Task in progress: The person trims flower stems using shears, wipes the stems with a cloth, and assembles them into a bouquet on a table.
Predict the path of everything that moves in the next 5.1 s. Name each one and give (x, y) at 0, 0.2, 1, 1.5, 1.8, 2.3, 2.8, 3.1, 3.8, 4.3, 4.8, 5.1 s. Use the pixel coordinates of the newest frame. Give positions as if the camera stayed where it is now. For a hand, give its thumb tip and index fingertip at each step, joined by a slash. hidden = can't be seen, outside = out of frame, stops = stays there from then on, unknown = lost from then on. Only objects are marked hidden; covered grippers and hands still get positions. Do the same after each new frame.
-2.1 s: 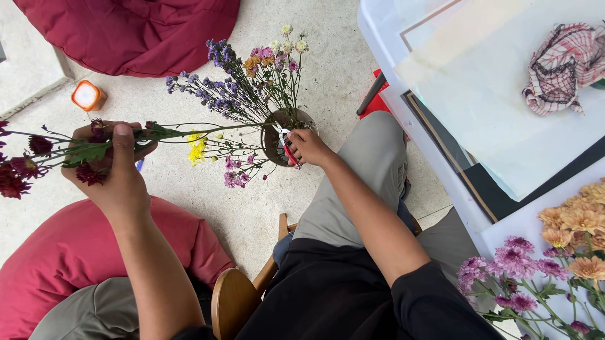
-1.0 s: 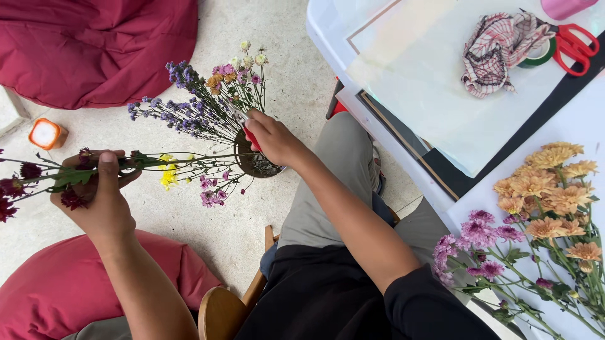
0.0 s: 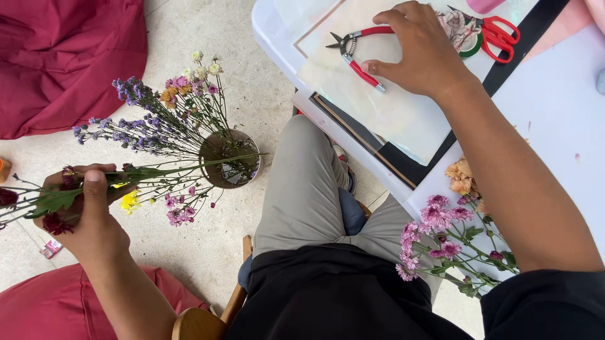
dark red chrysanthemum stem: (76, 192) (65, 195) outside outside outside outside outside outside (155, 214) (233, 180) (252, 183) (265, 180)
red and white checked cloth: (459, 30) (425, 44) (191, 181) (205, 166) (212, 158) (217, 152) (237, 153) (242, 124) (434, 57) (480, 81) stops
pink chrysanthemum bunch: (454, 244) (454, 244) (454, 244) (454, 244) (454, 244) (454, 244) (454, 244) (454, 244) (454, 244) (454, 244) (497, 268) (506, 265)
left hand: (96, 170)/(82, 180) (81, 177)/(64, 186) outside outside (11, 221)/(20, 225) outside (2, 252)/outside (9, 246)/outside (166, 203)/(156, 192) (217, 160)/(217, 148) (240, 168)/(235, 152) (261, 163)/(256, 150)
right hand: (368, 65)/(379, 20) (414, 62)/(430, 14) (216, 170)/(194, 166) (233, 152)/(206, 151) (233, 158)/(217, 145) (227, 153)/(222, 140) (236, 146)/(225, 134) (227, 97)/(247, 101) (426, 75)/(435, 30) (516, 319)/(557, 300) (513, 299)/(518, 294) (523, 287)/(536, 275)

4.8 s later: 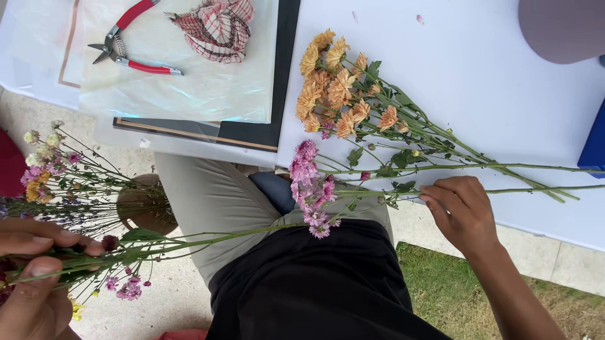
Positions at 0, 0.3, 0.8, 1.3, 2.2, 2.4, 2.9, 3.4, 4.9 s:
dark red chrysanthemum stem: (85, 260) (84, 254) (82, 250) (76, 246) (235, 162) (283, 153) (387, 162) (415, 114) (409, 111)
pink chrysanthemum bunch: (373, 187) (375, 179) (375, 179) (389, 152) (388, 103) (387, 103) (386, 94) (351, 84) (367, 76)
orange chrysanthemum bunch: (373, 104) (373, 104) (373, 104) (373, 104) (324, 80) (320, 81) (317, 67) (317, 73) (322, 60)
left hand: (47, 260)/(39, 245) (56, 245)/(47, 234) (85, 240)/(78, 231) (89, 239)/(83, 226) (259, 161)/(262, 152) (302, 151)/(304, 148) (412, 169)/(411, 164) (443, 112)/(439, 114) (386, 130)/(332, 73)
right hand: (424, 195)/(424, 188) (424, 180)/(430, 162) (446, 180)/(445, 173) (473, 165)/(470, 161) (431, 152)/(440, 125) (434, 154)/(441, 128) (437, 156)/(437, 113) (441, 172)/(458, 148) (472, 144)/(450, 112)

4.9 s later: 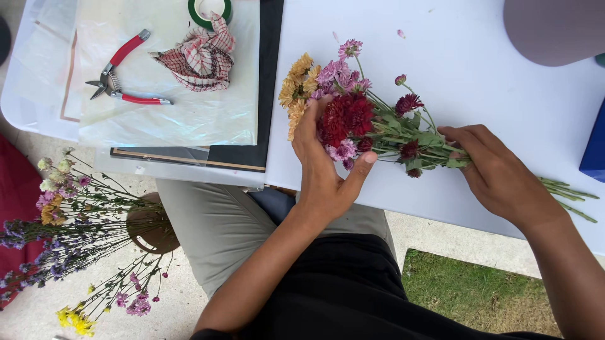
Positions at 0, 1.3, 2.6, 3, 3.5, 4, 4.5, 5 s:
dark red chrysanthemum stem: (397, 132) (392, 281) (462, 245) (518, 158) (488, 109) (514, 60) (455, 75) (479, 60)
pink chrysanthemum bunch: (354, 99) (369, 234) (422, 214) (467, 149) (458, 112) (475, 64) (426, 81) (441, 76)
orange chrysanthemum bunch: (302, 94) (321, 182) (377, 150) (409, 90) (415, 64) (395, 42) (361, 63) (372, 58)
left hand: (371, 155)/(315, 104) (349, 259)/(375, 237) (370, 232)/(360, 153) (392, 213)/(354, 112) (397, 80)/(382, 51) (374, 90)/(346, 63) (376, 99)/(344, 76) (376, 107)/(347, 81)
right hand: (466, 160)/(442, 128) (403, 261)/(393, 235) (411, 252)/(413, 228) (445, 231)/(453, 236) (481, 187)/(489, 184) (469, 169)/(484, 146) (480, 156)/(469, 146) (491, 153)/(491, 147)

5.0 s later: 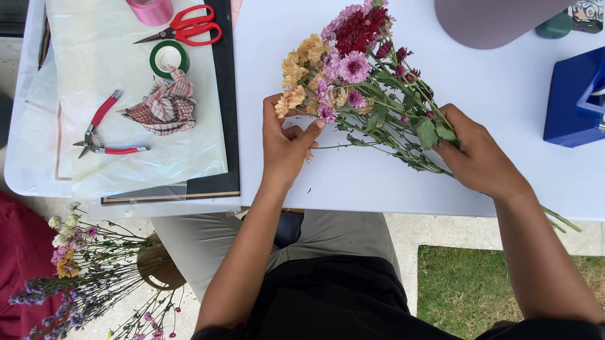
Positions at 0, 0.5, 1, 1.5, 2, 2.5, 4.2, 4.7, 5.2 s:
dark red chrysanthemum stem: (392, 66) (376, 83) (362, 96) (355, 103) (364, 97) (362, 98) hidden hidden hidden
red-handled pruning shears: (104, 132) (104, 132) (104, 132) (104, 132) (104, 132) (104, 132) (89, 129) (101, 128) (113, 128)
pink chrysanthemum bunch: (364, 85) (345, 99) (336, 104) (332, 112) (339, 107) (336, 108) hidden hidden hidden
orange chrysanthemum bunch: (304, 80) (298, 80) (296, 81) (289, 87) (296, 85) (292, 89) hidden hidden hidden
purple aster stem: (71, 310) (71, 310) (71, 310) (71, 310) (71, 310) (71, 310) (71, 310) (102, 300) (95, 321)
left hand: (321, 121)/(293, 102) (310, 110)/(284, 110) (295, 125)/(262, 87) (302, 118)/(273, 85) (290, 126)/(269, 83) (279, 124)/(268, 87) (29, 274)/(51, 267) (137, 279)/(139, 290) (127, 293)/(138, 297)
right hand: (441, 142)/(439, 137) (431, 150)/(419, 121) (405, 154)/(406, 113) (401, 158)/(396, 124) (432, 193)/(442, 140) (470, 176)/(470, 166) (124, 136)/(92, 119) unknown

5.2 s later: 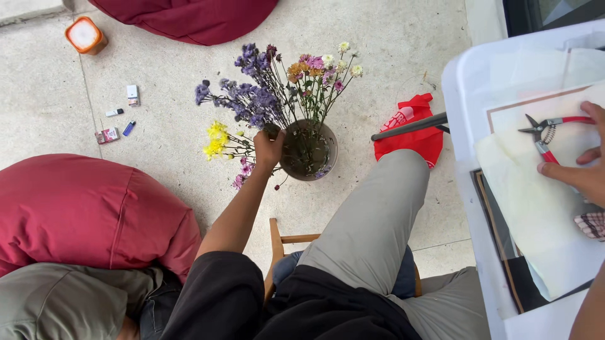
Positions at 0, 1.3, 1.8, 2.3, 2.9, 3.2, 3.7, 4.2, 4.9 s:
red-handled pruning shears: (550, 134) (314, 154) (309, 165) (308, 168) (310, 167) (310, 171) (328, 167) (530, 141) (531, 147)
red and white checked cloth: (592, 225) (592, 225) (592, 225) (592, 225) (592, 225) (592, 225) (592, 225) (592, 225) outside
purple aster stem: (248, 106) (112, 201) (121, 193) (127, 187) (141, 155) (148, 139) (132, 151) (193, 156) (258, 138)
left hand: (283, 130)/(283, 141) (189, 160)/(207, 177) (163, 161)/(181, 175) (173, 157)/(191, 172) (202, 137)/(218, 160) (204, 130)/(221, 151) (175, 135)/(191, 153) (195, 140)/(212, 158) (272, 127)/(278, 148)
right hand: (539, 165)/(580, 107) (323, 151)/(311, 161) (313, 160)/(305, 172) (311, 161)/(304, 175) (311, 171)/(309, 185) (311, 174)/(312, 189) (332, 169)/(321, 178) (502, 157)/(554, 136) outside

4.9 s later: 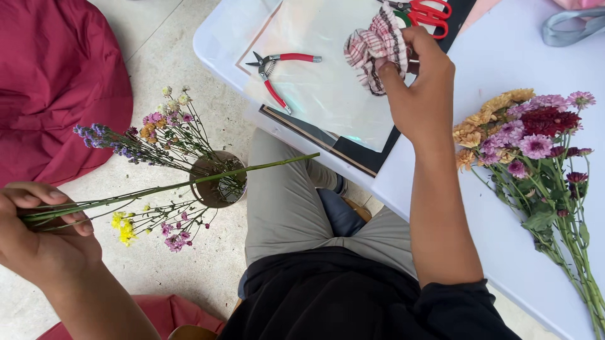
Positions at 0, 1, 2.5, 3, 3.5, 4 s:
red and white checked cloth: (376, 52) (289, 221) (300, 231) (330, 200) (317, 229) (282, 229)
purple aster stem: (66, 208) (95, 205) (92, 216) (81, 224) (111, 209) (115, 177)
left hand: (7, 197)/(34, 207) (226, 213)/(234, 209) (216, 210)/(216, 209) (106, 212)/(113, 215) (151, 210)/(156, 216) (253, 211)/(260, 204)
right hand: (382, 68)/(386, 53) (287, 227)/(275, 203) (301, 207)/(298, 217) (335, 182)/(323, 178) (305, 211)/(300, 207) (274, 227)/(262, 199)

